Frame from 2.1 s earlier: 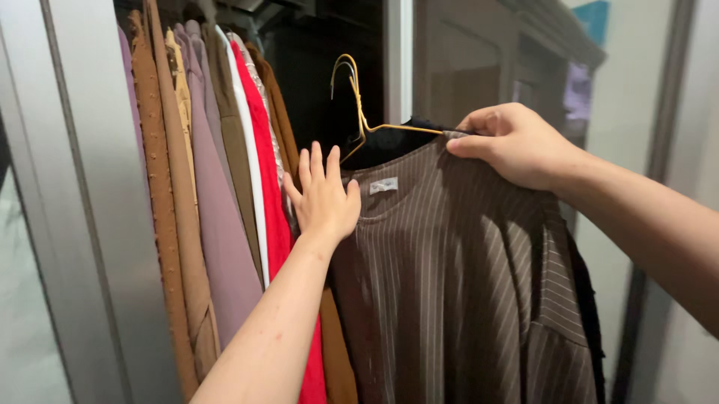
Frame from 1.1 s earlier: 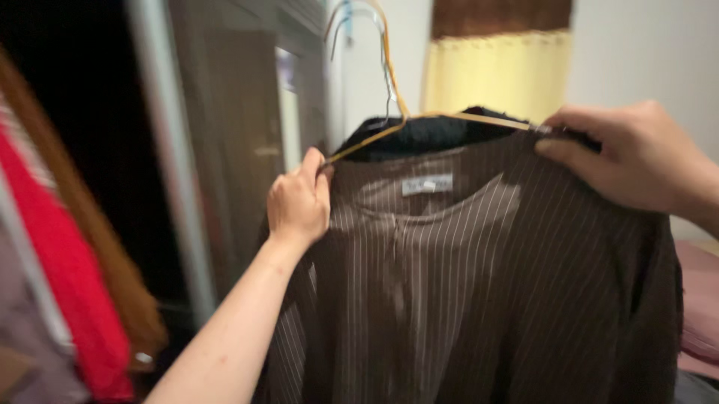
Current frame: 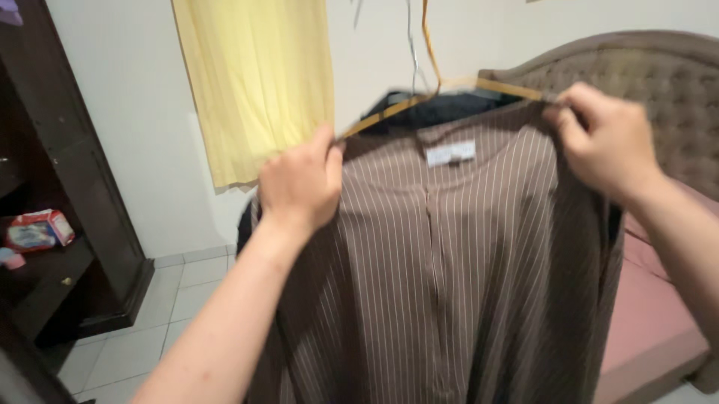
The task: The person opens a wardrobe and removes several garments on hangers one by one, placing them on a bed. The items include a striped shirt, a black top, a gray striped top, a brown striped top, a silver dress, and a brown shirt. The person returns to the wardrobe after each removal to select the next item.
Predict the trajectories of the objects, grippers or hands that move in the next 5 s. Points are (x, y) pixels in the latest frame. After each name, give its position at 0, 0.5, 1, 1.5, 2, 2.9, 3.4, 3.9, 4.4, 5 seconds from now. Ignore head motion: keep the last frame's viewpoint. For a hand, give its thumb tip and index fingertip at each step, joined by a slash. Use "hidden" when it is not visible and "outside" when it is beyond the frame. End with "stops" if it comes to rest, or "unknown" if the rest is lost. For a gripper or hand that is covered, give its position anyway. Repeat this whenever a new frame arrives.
brown pinstriped top and black top on hangers: (438, 275) (426, 249) (416, 264) (402, 285) (397, 306) (395, 321) (396, 323) (391, 332) (396, 317) (404, 267)
left hand: (338, 145)/(332, 143) (367, 190)/(360, 188) (366, 216)/(360, 219) (356, 249)/(349, 247) (365, 273)/(361, 275) (376, 299)/(364, 287) (377, 304)/(365, 295) (353, 313)/(335, 308) (345, 298)/(337, 304) (344, 247)/(337, 254)
right hand: (557, 108)/(553, 108) (492, 170)/(496, 168) (451, 208)/(462, 212) (420, 236)/(424, 240) (411, 269)/(416, 273) (403, 303)/(404, 293) (403, 307)/(403, 294) (417, 311)/(429, 300) (425, 288)/(438, 296) (438, 236)/(449, 243)

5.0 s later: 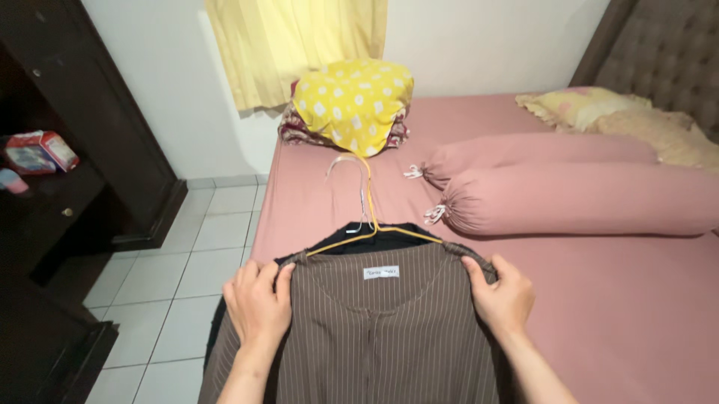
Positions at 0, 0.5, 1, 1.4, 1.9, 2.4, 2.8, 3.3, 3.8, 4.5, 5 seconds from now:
brown pinstriped top and black top on hangers: (376, 342) (390, 308) (379, 306) (379, 304) (377, 317) (373, 339) (373, 339) (373, 339) (373, 339) hidden hidden
left hand: (290, 266)/(278, 274) (297, 193)/(282, 201) (312, 225)/(301, 231) (327, 261)/(318, 265) (332, 288)/(317, 281) (376, 355)/(358, 326) (391, 316)/(369, 279) outside/(265, 367) outside outside outside
right hand: (465, 257)/(484, 270) (503, 185)/(532, 211) (454, 223)/(471, 229) (438, 262)/(452, 272) (432, 292)/(442, 283) (398, 346)/(404, 316) (396, 309)/(400, 279) (308, 395)/(310, 346) outside outside outside

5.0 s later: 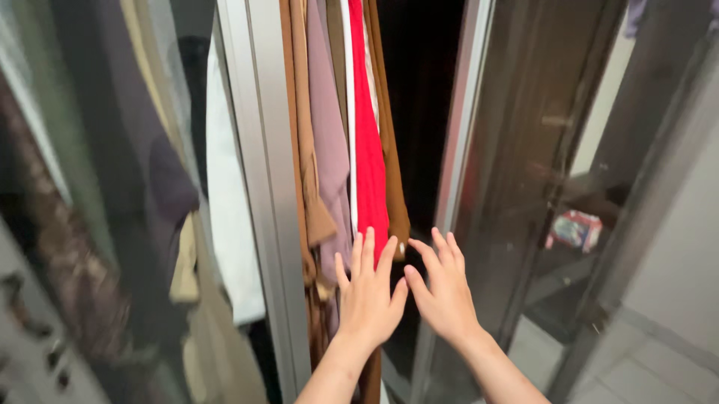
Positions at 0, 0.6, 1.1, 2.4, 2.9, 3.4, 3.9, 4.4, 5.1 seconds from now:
silver lace dress and brown garment on hangers: (389, 157) (389, 157) (389, 157) (427, 70) (414, 71) (438, 49) (450, 79) (451, 109) (424, 196)
left hand: (404, 282)/(390, 239) (403, 178)/(405, 141) (404, 110)/(410, 71) (400, 18)/(402, 11) (394, 16)/outside (394, 19)/outside (416, 30)/outside (405, 56)/(404, 14) (418, 123)/(409, 77)
right hand: (410, 271)/(415, 242) (407, 166)/(414, 144) (415, 101)/(421, 73) outside outside outside outside (439, 1)/(442, 19) (466, 81)/(455, 91)

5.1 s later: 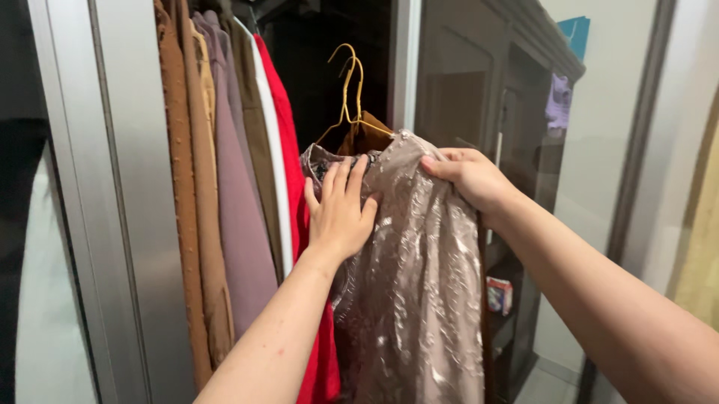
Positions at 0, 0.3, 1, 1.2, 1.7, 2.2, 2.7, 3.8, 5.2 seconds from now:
silver lace dress and brown garment on hangers: (413, 281) (438, 354) outside outside hidden hidden hidden hidden outside
left hand: (374, 200)/(361, 157) (375, 242)/(367, 192) (385, 298)/(388, 298) (445, 324)/(436, 307) outside unknown
right hand: (422, 160)/(411, 169) (476, 211)/(456, 214) outside outside unknown

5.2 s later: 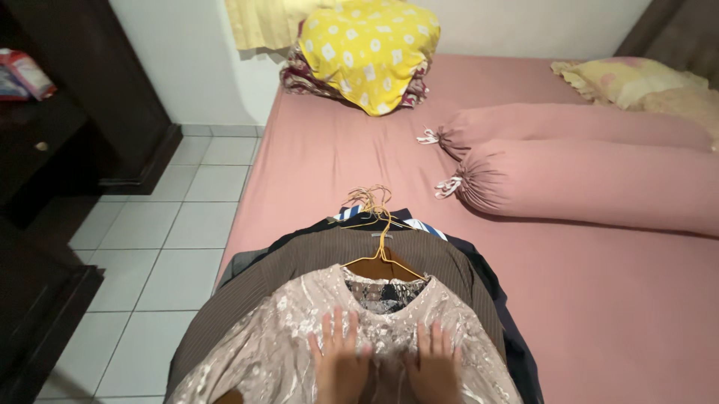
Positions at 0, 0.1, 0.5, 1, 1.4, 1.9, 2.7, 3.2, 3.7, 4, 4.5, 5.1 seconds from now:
silver lace dress and brown garment on hangers: (376, 353) (376, 370) (376, 370) (376, 370) (376, 370) (376, 370) (376, 370) (376, 370) hidden hidden hidden hidden
left hand: (367, 344)/(350, 312) (375, 364)/(359, 325) (375, 365)/(358, 315) outside outside unknown
right hand: (405, 350)/(421, 317) (400, 367)/(411, 332) (381, 352)/(388, 312) outside/(358, 399) outside unknown

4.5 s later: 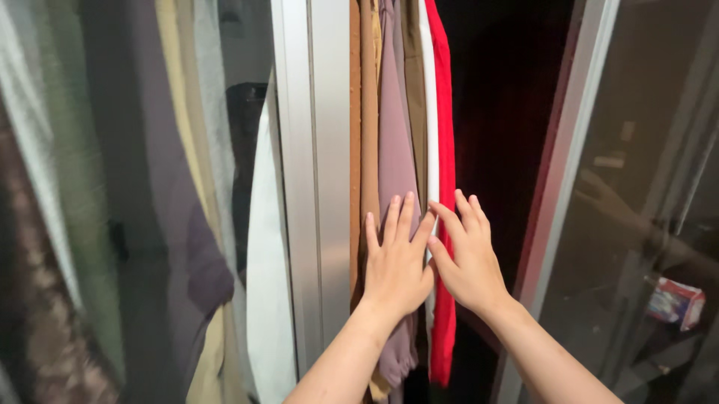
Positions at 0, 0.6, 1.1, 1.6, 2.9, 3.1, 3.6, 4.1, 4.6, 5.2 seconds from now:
olive-brown, white and red garments on hangers: (431, 157) (431, 157) (431, 157) (431, 157) (437, 109) (445, 108) (461, 101) (477, 99) (496, 129) (561, 197)
left hand: (431, 255)/(431, 208) (435, 133)/(441, 81) (443, 74)/(448, 30) (432, 70)/(437, 1) (455, 80)/(445, 10) (460, 78)/(449, 5) (482, 53)/(450, 6) (490, 56)/(454, 12) (483, 87)/(458, 32) (437, 123)/(455, 68)
right hand: (431, 243)/(435, 205) (444, 108)/(454, 61) (444, 66)/(452, 27) (448, 52)/(456, 17) outside outside outside outside outside (581, 71)/(552, 89)

